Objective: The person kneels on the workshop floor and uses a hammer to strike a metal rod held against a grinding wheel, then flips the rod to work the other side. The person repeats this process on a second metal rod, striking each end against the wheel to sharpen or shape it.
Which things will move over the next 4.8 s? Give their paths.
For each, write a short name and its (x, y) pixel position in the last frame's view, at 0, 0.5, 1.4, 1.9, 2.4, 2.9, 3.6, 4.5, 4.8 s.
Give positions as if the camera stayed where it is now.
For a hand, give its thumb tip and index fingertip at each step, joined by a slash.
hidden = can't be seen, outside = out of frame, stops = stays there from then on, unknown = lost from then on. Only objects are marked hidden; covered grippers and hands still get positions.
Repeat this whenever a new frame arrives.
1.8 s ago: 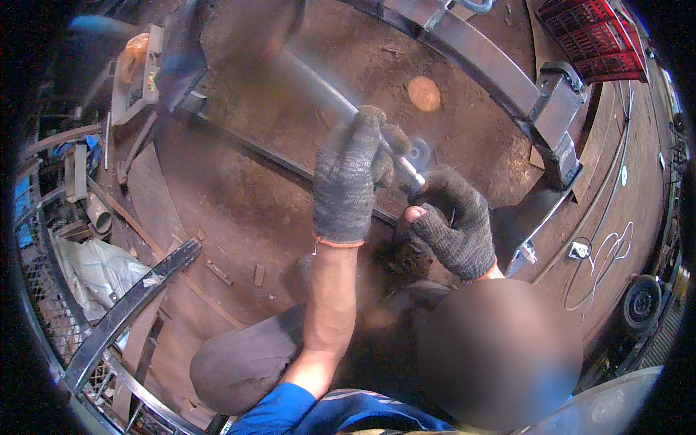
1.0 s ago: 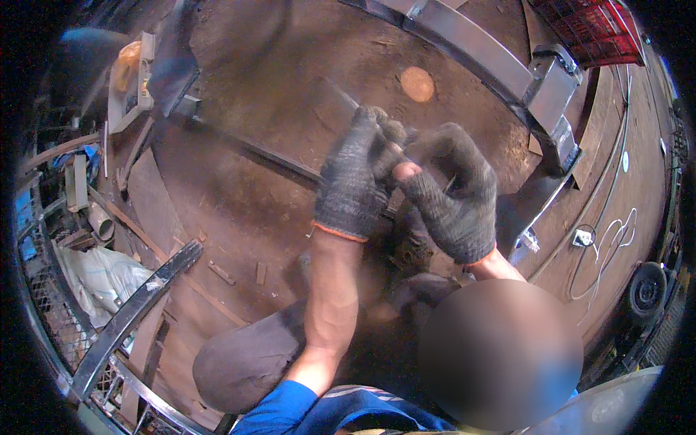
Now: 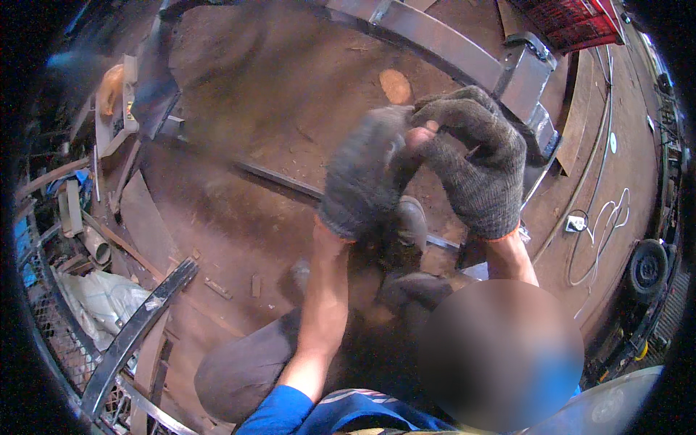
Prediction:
thin steel rod: (400, 130) (438, 172) (387, 143) (359, 129) (369, 160) (379, 146) hidden (374, 148) (375, 150)
dark sandpaper sheet: hidden (481, 100) hidden hidden (446, 188) (430, 146) hidden (402, 72) (377, 96)
left hand: (422, 145)/(412, 132) (448, 183)/(451, 163) (420, 182)/(419, 169) (361, 150)/(363, 136) (370, 154)/(359, 155) (383, 154)/(373, 144) (394, 169)/(386, 143) (388, 156)/(394, 146) (404, 168)/(390, 133)
right hand: (415, 136)/(424, 119) (487, 147)/(491, 60) (420, 177)/(376, 120) (390, 249)/(330, 214) (511, 145)/(449, 118) (404, 150)/(412, 57) (379, 81)/(380, 7) (469, 64)/(396, 26) (377, 127)/(378, 39)

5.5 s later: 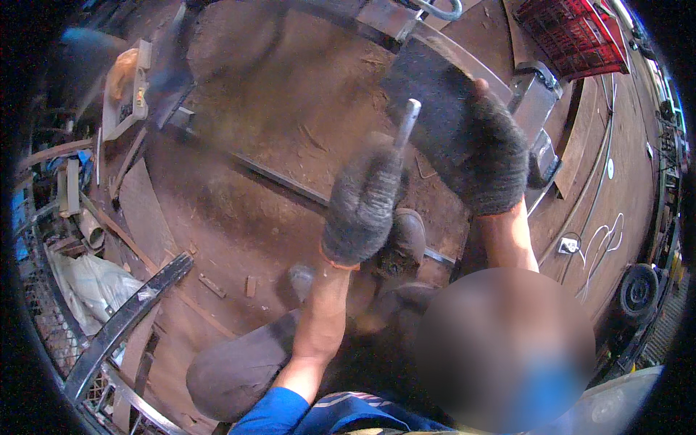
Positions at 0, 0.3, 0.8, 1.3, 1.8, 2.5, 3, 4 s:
thin steel rod: (391, 169) (384, 170) (389, 173) (395, 176) (392, 183) (378, 181) (380, 202) (373, 203)
dark sandpaper sheet: (433, 98) (414, 101) (371, 161) (417, 84) (411, 87) (421, 89) (408, 96) (379, 114)
left hand: (390, 158)/(392, 150) (402, 159)/(401, 153) (400, 175)/(389, 130) (395, 158)/(408, 169) (409, 166)/(406, 139) (379, 159)/(391, 153) (395, 163)/(402, 138) (399, 162)/(410, 149)
right hand: (483, 79)/(435, 59) (442, 131)/(412, 61) (366, 163)/(356, 85) (478, 82)/(400, 66) (389, 131)/(378, 56) (497, 86)/(417, 42) (374, 148)/(362, 76) (387, 160)/(373, 71)

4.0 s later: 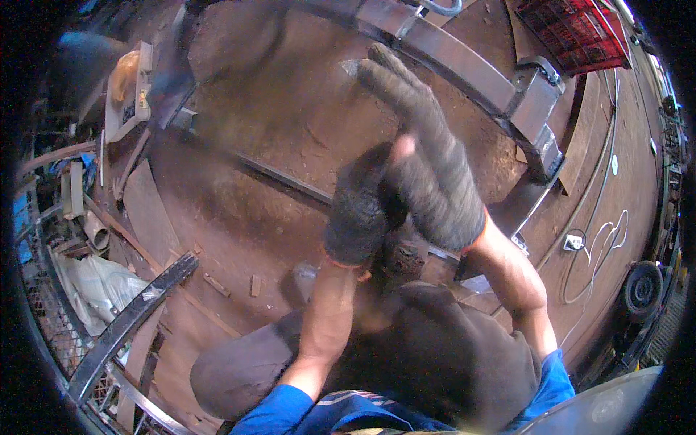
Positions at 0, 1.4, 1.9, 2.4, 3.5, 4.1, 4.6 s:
thin steel rod: (378, 201) (296, 187) (281, 176) (279, 166) (300, 164) (296, 169) (272, 74)
dark sandpaper sheet: (383, 111) (399, 165) (360, 231) (367, 224) (380, 249) (377, 257) hidden
left hand: (404, 160)/(415, 147) (230, 142)/(250, 149) (199, 161)/(211, 146) (181, 197)/(202, 113) (189, 190)/(216, 108) (217, 137)/(250, 127) (278, 87)/(319, 105)
right hand: (390, 157)/(376, 68) (429, 163)/(397, 135) (380, 214)/(374, 223) (386, 211)/(376, 211) (392, 216)/(387, 225) (387, 224)/(389, 224) (418, 166)/(411, 167)

